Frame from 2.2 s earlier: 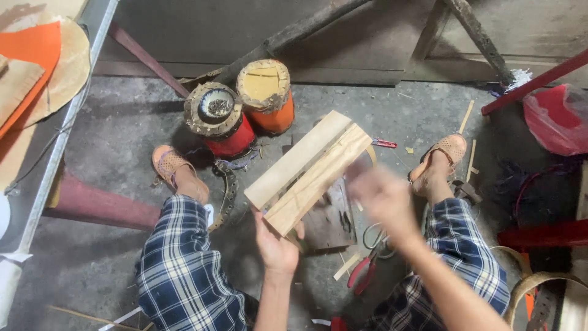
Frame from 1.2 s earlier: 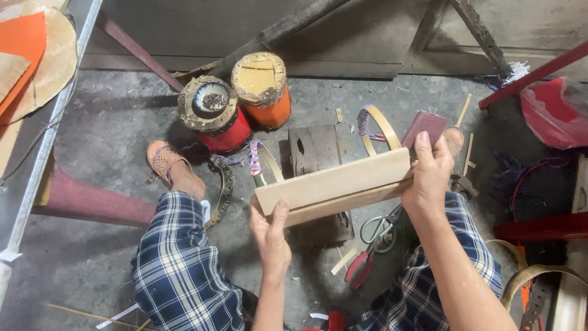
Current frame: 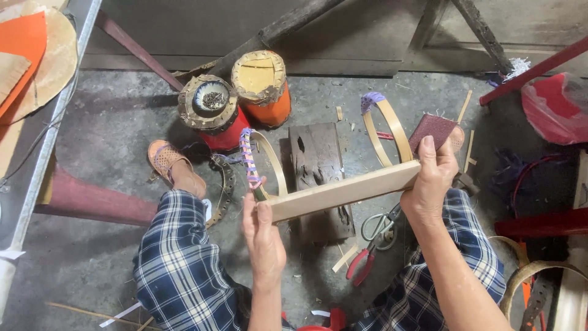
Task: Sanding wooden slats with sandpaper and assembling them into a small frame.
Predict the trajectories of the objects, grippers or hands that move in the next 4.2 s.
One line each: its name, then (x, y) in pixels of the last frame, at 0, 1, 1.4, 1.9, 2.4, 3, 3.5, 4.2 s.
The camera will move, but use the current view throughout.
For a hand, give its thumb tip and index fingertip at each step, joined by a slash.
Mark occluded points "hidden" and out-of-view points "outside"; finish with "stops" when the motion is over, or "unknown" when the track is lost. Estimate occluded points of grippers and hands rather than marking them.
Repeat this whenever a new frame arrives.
wooden slat frame with two bamboo hoops: (338, 191) (352, 208) (349, 208) (326, 199) (318, 187) (319, 189) (315, 186) (312, 189)
maroon sandpaper piece with white backing: (432, 134) (426, 132) (430, 128) (359, 145) (311, 217) (322, 185) (298, 214) (305, 186)
left hand: (264, 205)/(261, 180) (270, 235)/(314, 191) (277, 202)/(324, 194) (267, 202)/(306, 185) (258, 207)/(298, 184) (252, 208)/(292, 184) (245, 207)/(285, 182) (240, 207)/(280, 183)
right hand: (428, 142)/(422, 132) (424, 138)/(418, 132) (428, 131)/(426, 139) (353, 160)/(353, 149) (315, 223)/(326, 227) (327, 196)/(327, 186) (312, 225)/(302, 217) (316, 197)/(306, 191)

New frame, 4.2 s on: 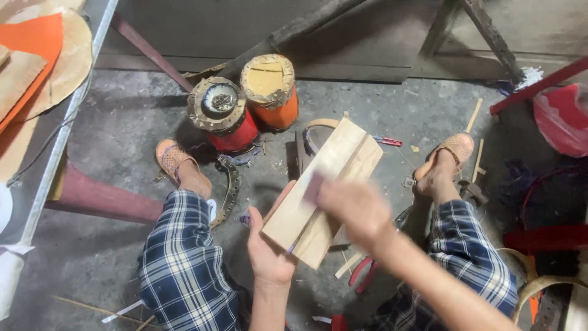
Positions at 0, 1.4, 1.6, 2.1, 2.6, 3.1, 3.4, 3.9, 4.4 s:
maroon sandpaper piece with white backing: (317, 188) (367, 166) (359, 166) (324, 207) (316, 221) (362, 143) (340, 173) (362, 142) (316, 207)
left hand: (251, 207)/(291, 185) (263, 206)/(304, 188) (259, 207)/(301, 187) (255, 207)/(295, 186) (253, 208)/(294, 190) (250, 209)/(291, 189) (251, 207)/(289, 188) (250, 216)/(290, 194) (251, 212)/(288, 191)
right hand: (328, 200)/(318, 193) (376, 160)/(391, 132) (362, 163)/(362, 155) (311, 223)/(310, 201) (319, 225)/(308, 214) (357, 158)/(355, 141) (334, 187)/(331, 171) (352, 164)/(351, 142) (311, 229)/(304, 209)

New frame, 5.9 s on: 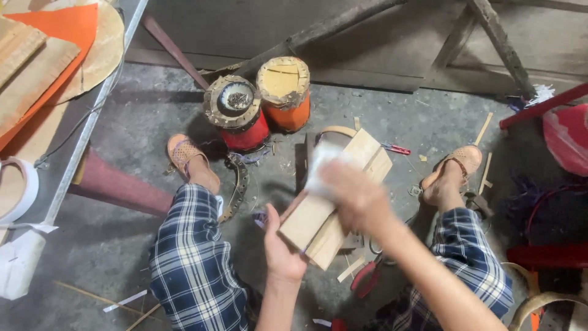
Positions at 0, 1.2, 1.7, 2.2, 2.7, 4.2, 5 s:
wooden slat frame with two bamboo hoops: (335, 198) (366, 218) (345, 210) (341, 208) (326, 202) (319, 205) (320, 195)
maroon sandpaper piece with white backing: (328, 170) (312, 221) (323, 235) (320, 220) (383, 146) (383, 153) (379, 146)
left hand: (269, 207)/(305, 193) (289, 210)/(324, 202) (272, 199)/(314, 193) (265, 201)/(298, 201) (255, 200)/(296, 189) (249, 203)/(291, 189) (251, 204)/(290, 186)
right hand: (336, 190)/(322, 174) (320, 233)/(300, 225) (358, 242)/(337, 235) (334, 235)/(315, 223) (386, 169)/(373, 149) (380, 171)/(382, 146) (377, 168)/(370, 150)

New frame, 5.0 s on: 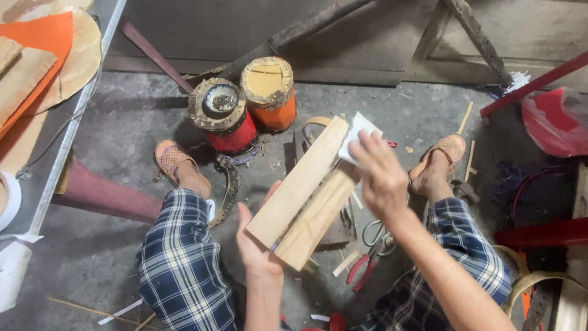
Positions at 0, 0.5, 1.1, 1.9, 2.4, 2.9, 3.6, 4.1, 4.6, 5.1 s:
maroon sandpaper piece with white backing: (360, 140) (340, 171) (343, 177) (309, 218) (346, 156) (343, 151) (322, 172) (326, 164) (420, 121) (389, 185)
left hand: (240, 204)/(277, 184) (242, 202)/(278, 182) (240, 199)/(270, 185) (242, 203)/(267, 199) (245, 207)/(271, 187) (246, 207)/(282, 188) (250, 207)/(286, 188) (246, 209)/(282, 187) (245, 201)/(281, 184) (243, 189)/(274, 188)
right hand: (360, 161)/(352, 144) (338, 188)/(331, 169) (361, 195)/(333, 178) (335, 241)/(309, 218) (349, 175)/(344, 157) (335, 173)/(335, 158) (329, 186)/(321, 171) (335, 179)/(327, 165) (422, 128)/(418, 130) (445, 148)/(444, 151)

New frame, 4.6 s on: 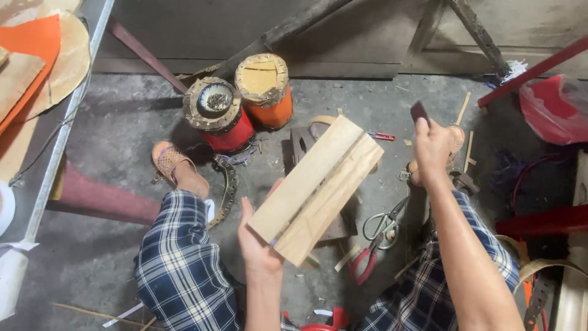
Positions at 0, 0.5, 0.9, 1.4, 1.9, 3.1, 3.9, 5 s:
wooden slat frame with two bamboo hoops: (315, 189) (305, 192) (303, 192) (322, 199) (340, 185) (348, 181) (343, 183) (331, 188)
maroon sandpaper piece with white backing: (420, 115) (391, 181) (388, 196) (384, 193) stops
left hand: (244, 199)/(280, 181) (242, 187)/(274, 185) (244, 189)/(277, 186) (255, 191)/(299, 187) (304, 196)/(285, 180) (308, 209)/(290, 178) (299, 201)/(278, 174) (285, 184)/(273, 176)
right hand: (422, 122)/(418, 124) (446, 142)/(446, 145) (423, 138)/(420, 139) (380, 163)/(375, 151) (372, 170)/(375, 166) (402, 162)/(394, 170) (396, 165)/(389, 164) (375, 193)/(374, 180)

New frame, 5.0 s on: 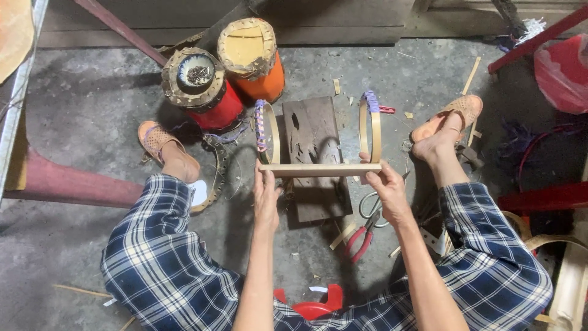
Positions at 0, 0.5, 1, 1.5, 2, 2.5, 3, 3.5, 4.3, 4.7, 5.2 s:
wooden slat frame with two bamboo hoops: (319, 168) (296, 168) (275, 164) (296, 169) (307, 174) (309, 178) (307, 188) (309, 189) (341, 154) stops
left hand: (268, 166)/(258, 158) (291, 171)/(289, 166) (281, 176)/(253, 159) (297, 182)/(281, 165) (301, 183)/(295, 174) (304, 184)/(296, 175) (275, 161)/(253, 134) (272, 162)/(256, 142) (281, 160)/(282, 149) (318, 204)/(309, 174) (305, 201)/(308, 189)
right hand: (366, 173)/(365, 159) (323, 204)/(318, 198) (365, 192)/(377, 175) (351, 210)/(371, 170) (328, 223)/(334, 209) (319, 231)/(324, 215) (324, 240)/(320, 226) (328, 243)/(323, 227) (334, 200)/(347, 195) (335, 192)/(345, 187) (335, 194)/(344, 189)

